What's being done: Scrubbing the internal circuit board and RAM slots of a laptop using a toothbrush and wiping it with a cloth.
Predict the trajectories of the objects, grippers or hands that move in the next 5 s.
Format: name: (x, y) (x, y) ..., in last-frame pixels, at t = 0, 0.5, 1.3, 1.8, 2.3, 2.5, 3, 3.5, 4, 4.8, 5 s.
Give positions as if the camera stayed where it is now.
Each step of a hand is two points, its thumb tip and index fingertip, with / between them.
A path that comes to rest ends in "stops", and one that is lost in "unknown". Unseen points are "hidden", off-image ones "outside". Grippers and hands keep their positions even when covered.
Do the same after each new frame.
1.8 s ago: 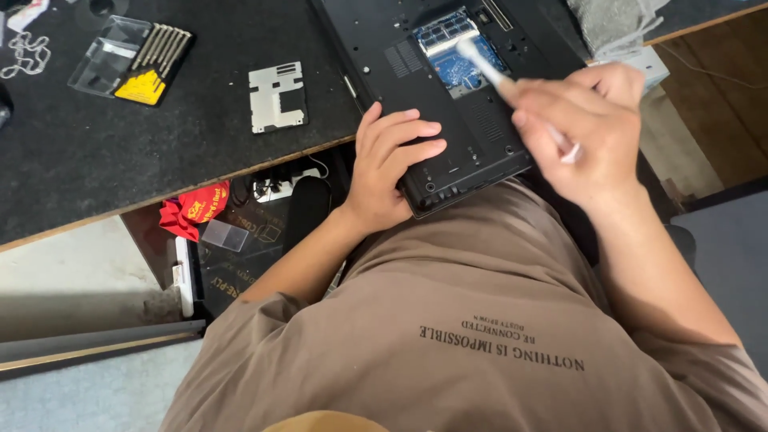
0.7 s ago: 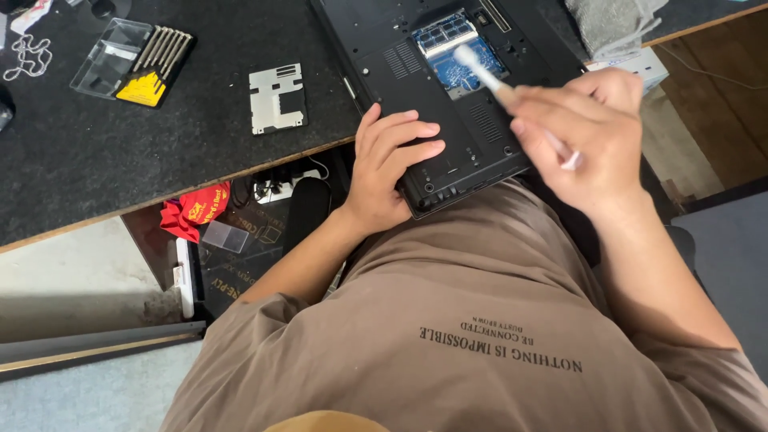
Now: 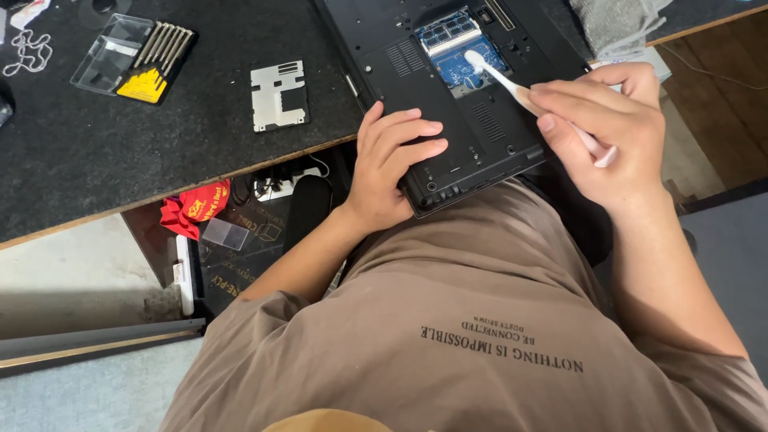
white and pink toothbrush: (534, 104) (523, 107) (536, 113) (533, 110) (536, 117) (509, 106) (530, 101) (504, 121) (522, 102) (523, 93) (508, 115)
right hand: (544, 109)/(533, 102) (524, 116)/(515, 110) (546, 117)/(533, 114) (543, 109)/(529, 105) (544, 119)/(533, 113) (516, 114)/(503, 102) (542, 104)/(527, 97) (510, 122)/(494, 116) (529, 108)/(511, 98) (532, 96)/(519, 89) (517, 121)/(500, 112)

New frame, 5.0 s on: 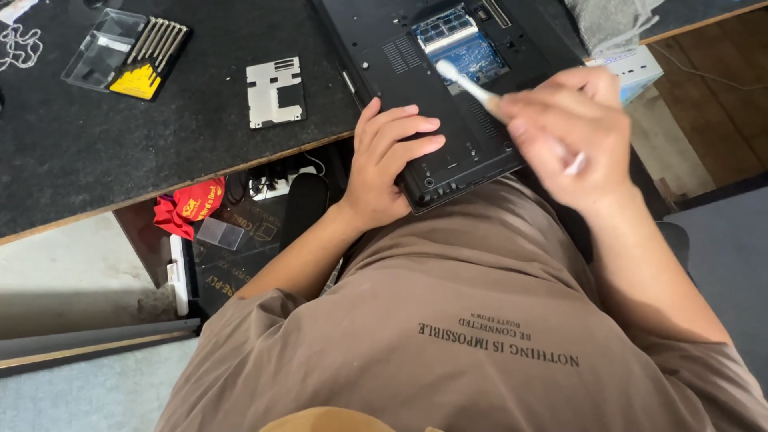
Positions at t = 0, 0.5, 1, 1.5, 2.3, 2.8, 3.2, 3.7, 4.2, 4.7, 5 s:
white and pink toothbrush: (504, 112) (512, 114) (529, 93) (527, 102) (538, 99) (531, 105) (518, 117) (523, 109) (529, 88) (516, 87) (533, 68)
left hand: (441, 168)/(441, 144) (442, 169)/(441, 145) (441, 168)/(440, 144) (442, 171)/(439, 145) (439, 166)/(441, 143) (441, 169)/(440, 145) (444, 172)/(441, 145) (443, 170)/(441, 146) (443, 174)/(441, 145) (477, 204)/(486, 140) (482, 193)/(496, 146)
right hand: (513, 118)/(496, 109) (518, 121)/(502, 111) (532, 104)/(520, 90) (536, 107)/(525, 100) (549, 99)/(539, 95) (541, 105)/(530, 102) (525, 121)/(510, 115) (528, 115)/(512, 106) (539, 83)/(523, 77) (522, 81)/(508, 90) (551, 61)/(535, 67)

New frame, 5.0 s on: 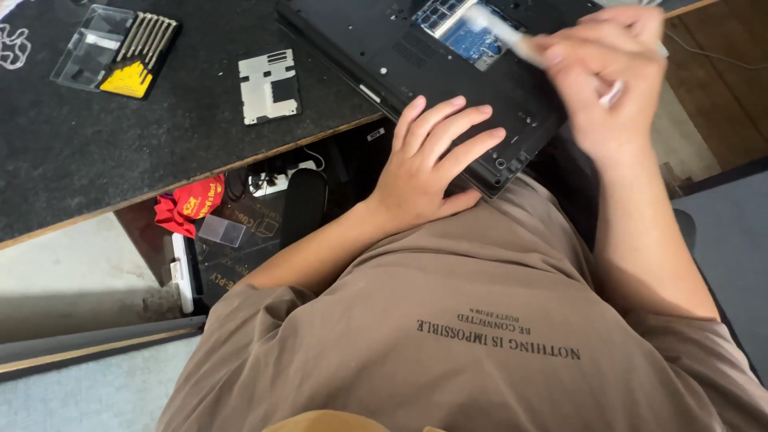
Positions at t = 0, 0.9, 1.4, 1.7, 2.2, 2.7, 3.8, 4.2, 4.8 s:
white and pink toothbrush: (535, 52) (568, 53) (578, 62) (579, 53) (573, 53) (581, 59) (591, 56) (570, 51) (595, 52)
left hand: (484, 183)/(497, 134) (455, 173)/(487, 142) (452, 173)/(485, 142) (453, 174)/(485, 143) (452, 174)/(484, 144) (451, 172)/(484, 143) (445, 167)/(477, 145) stops
right hand: (554, 44)/(537, 50) (585, 49)/(568, 41) (599, 46)/(582, 45) (601, 45)/(587, 35) (591, 44)/(578, 34) (605, 41)/(588, 37) (613, 38)/(597, 42) (586, 45)/(574, 45) (610, 39)/(604, 40)

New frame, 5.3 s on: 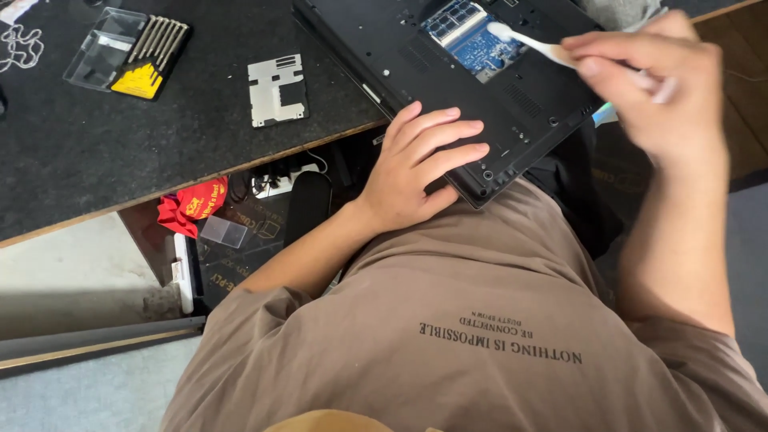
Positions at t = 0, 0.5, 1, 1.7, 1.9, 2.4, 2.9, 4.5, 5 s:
white and pink toothbrush: (571, 58) (591, 58) (572, 63) (588, 56) (574, 58) (558, 79) (559, 74) (448, 99) (391, 104)
black laptop: (461, 54) (455, 56) (457, 55) (459, 53) (460, 54) (458, 52) (460, 51) (483, 53) (472, 49)
left hand: (449, 176)/(483, 152) (448, 172)/(481, 152) (445, 174)/(480, 153) (446, 174)/(479, 153) (449, 171)/(480, 154) (451, 170)/(479, 153) (449, 169)/(479, 153) (502, 175)/(500, 96) (459, 165)/(435, 129)
right hand: (580, 57)/(576, 48) (605, 44)/(597, 43) (582, 59)/(576, 53) (600, 46)/(594, 42) (586, 53)/(579, 50) (572, 76)/(561, 74) (576, 76)/(558, 80) (498, 137)/(494, 130) unknown

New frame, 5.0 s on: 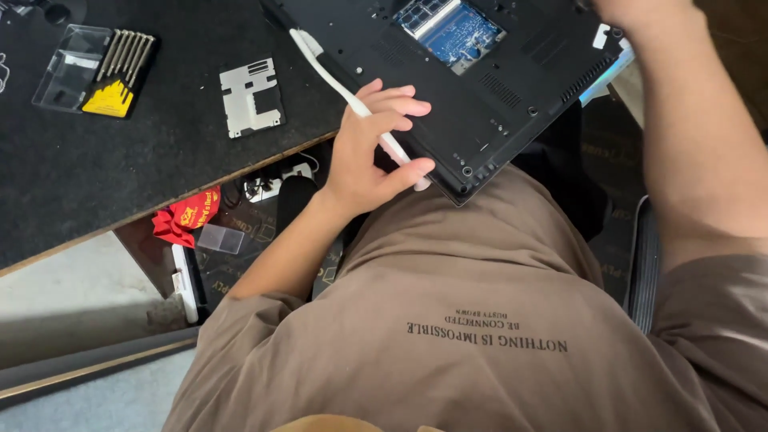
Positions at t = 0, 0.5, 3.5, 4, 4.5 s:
white and pink toothbrush: (361, 110) (384, 111) (380, 98) stops
grey cloth: hidden (466, 54) (481, 56) (526, 52) (493, 80)
left hand: (436, 167)/(408, 132) (453, 208)/(432, 135) (436, 191)/(426, 132) stops

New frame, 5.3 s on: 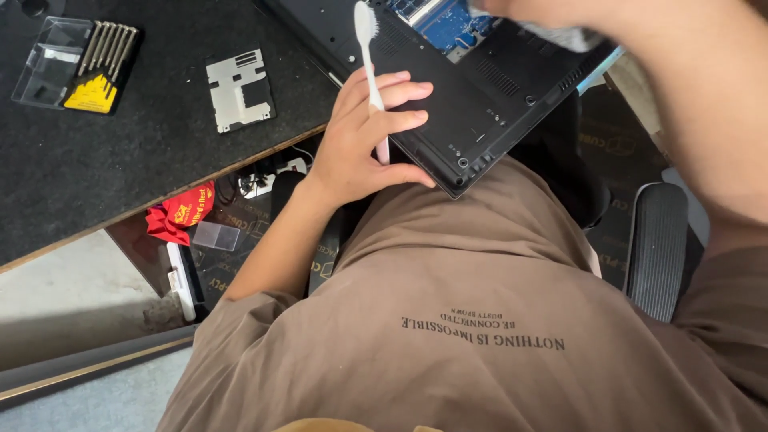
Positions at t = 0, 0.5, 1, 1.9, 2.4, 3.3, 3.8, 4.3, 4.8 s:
white and pink toothbrush: (373, 86) (375, 87) (373, 86) (375, 93) (339, 91) (432, 51) outside outside outside
grey cloth: hidden hidden (494, 63) (514, 71) (530, 47) outside stops
left hand: (435, 185)/(422, 123) (435, 184)/(423, 121) (436, 185)/(421, 124) (437, 183)/(418, 121) (407, 181)/(389, 115) (496, 199)/(487, 0) (513, 287)/(519, 118) (423, 384)/(473, 298) (479, 242)/(518, 164)

